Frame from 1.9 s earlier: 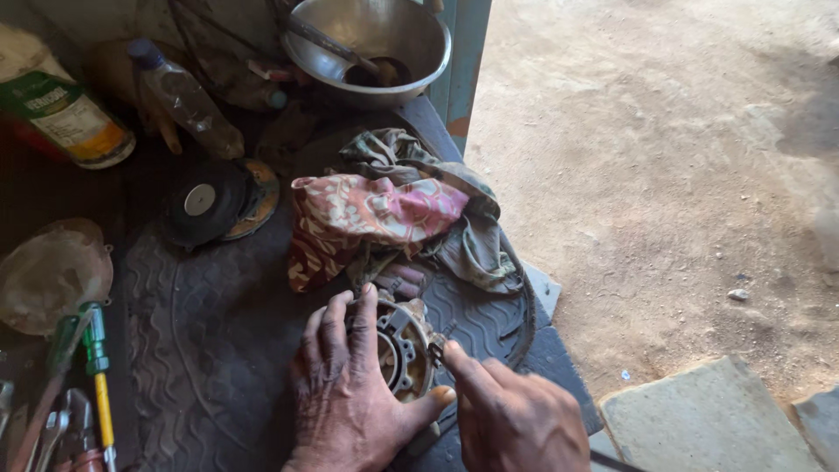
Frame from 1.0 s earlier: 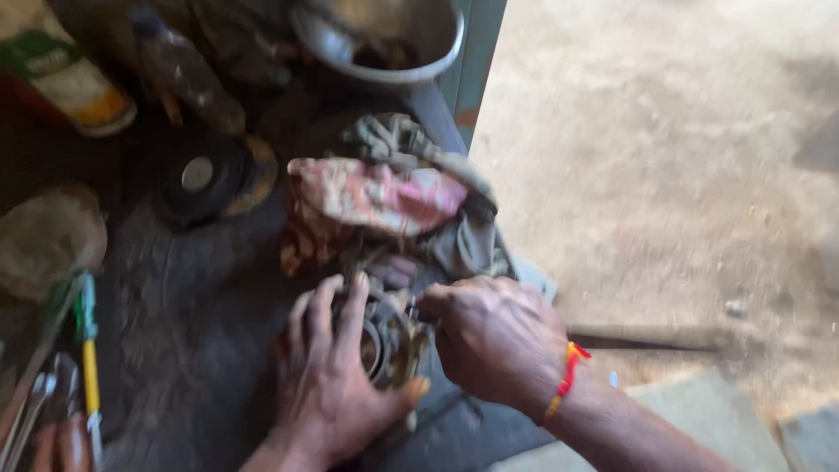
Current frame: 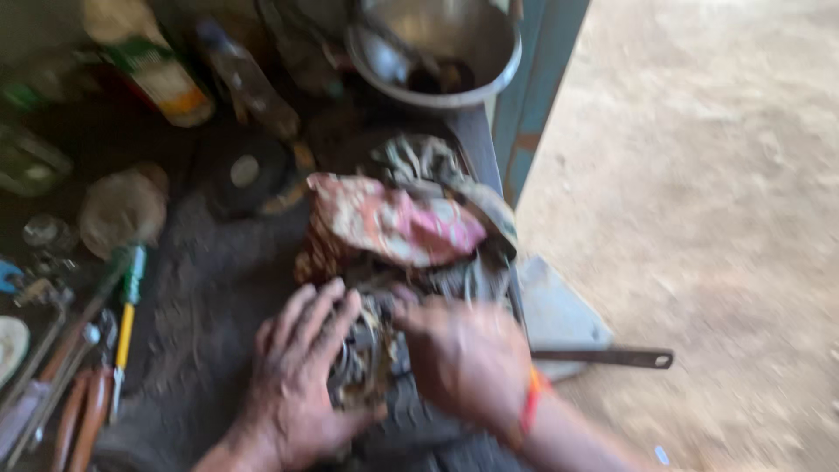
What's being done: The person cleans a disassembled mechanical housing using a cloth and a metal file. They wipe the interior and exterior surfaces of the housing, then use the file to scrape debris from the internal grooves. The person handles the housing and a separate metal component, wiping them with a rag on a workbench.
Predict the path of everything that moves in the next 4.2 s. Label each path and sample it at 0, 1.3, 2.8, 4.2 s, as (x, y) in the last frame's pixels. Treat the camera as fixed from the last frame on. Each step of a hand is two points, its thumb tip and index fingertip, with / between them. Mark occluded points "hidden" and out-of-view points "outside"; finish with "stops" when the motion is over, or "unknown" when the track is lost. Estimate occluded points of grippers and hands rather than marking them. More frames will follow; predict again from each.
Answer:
long flat metal file: (540, 354) (565, 365) (565, 380) hidden
right hand: (425, 353)/(398, 324) (431, 359)/(417, 344) (425, 358)/(420, 351) (412, 385)/(390, 383)

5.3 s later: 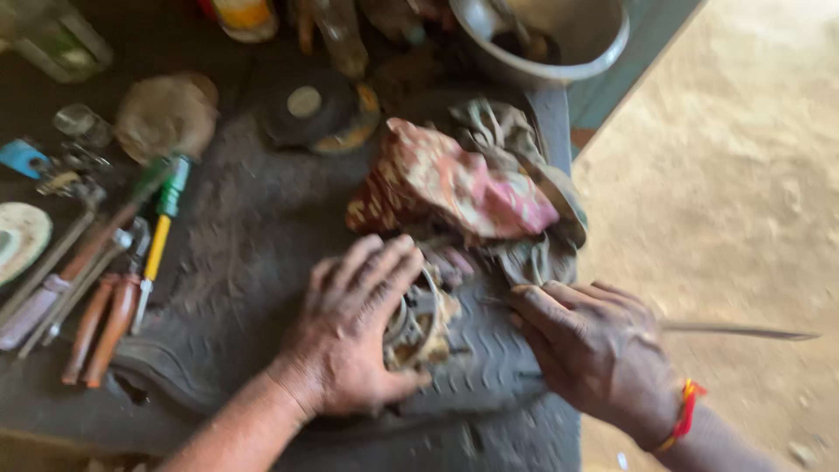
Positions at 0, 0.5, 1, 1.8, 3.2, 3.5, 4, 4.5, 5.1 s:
round metal housing: (409, 321) (413, 312) (414, 311) (414, 304) (271, 311) (293, 294) (314, 291) (322, 307) (328, 288)
long flat metal file: (662, 325) (737, 395) (759, 400) (750, 438) (506, 435) stops
bundle of pink floral and camouflage rags: (472, 187) (472, 187) (472, 187) (472, 187) (433, 58) (389, 124) stops
left hand: (418, 378)/(411, 250) (415, 367)/(415, 243) (425, 370)/(415, 242) (409, 381)/(420, 233) (311, 346)/(250, 242) (332, 347)/(256, 228) (351, 346)/(296, 236) (346, 362)/(323, 252) (354, 338)/(327, 227)
right hand: (521, 325)/(514, 309) (488, 341)/(489, 345) (493, 341)/(489, 337) (487, 328)/(465, 313) (500, 113)/(541, 41) (449, 272)/(469, 253) (399, 303)/(383, 261) (437, 308)/(404, 279) (369, 312)/(364, 297)

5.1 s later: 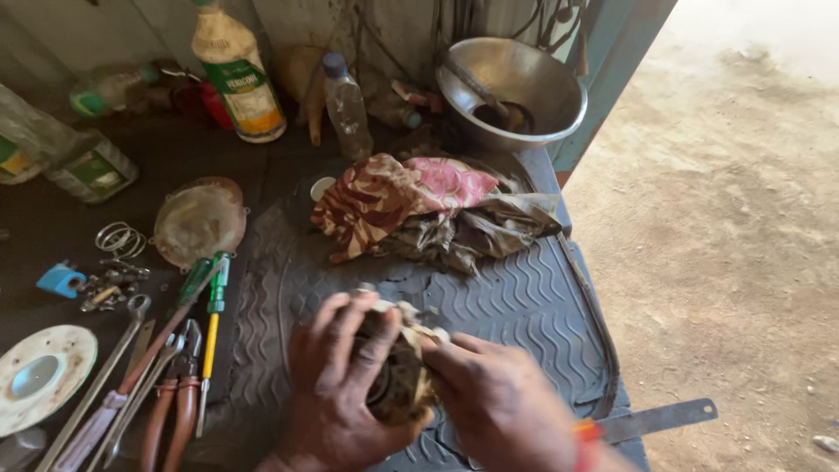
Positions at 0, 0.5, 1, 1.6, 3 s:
round metal housing: (396, 364) (415, 356) (406, 358) (408, 367) (411, 365)
left hand: (423, 408)/(390, 310) (433, 403)/(418, 308) (429, 406)/(404, 307) (424, 420)/(414, 318) (425, 415)/(421, 303)
right hand: (437, 379)/(429, 366) (461, 373)/(450, 362) (457, 337)/(446, 320) (471, 371)/(445, 353) (477, 439)/(461, 402)

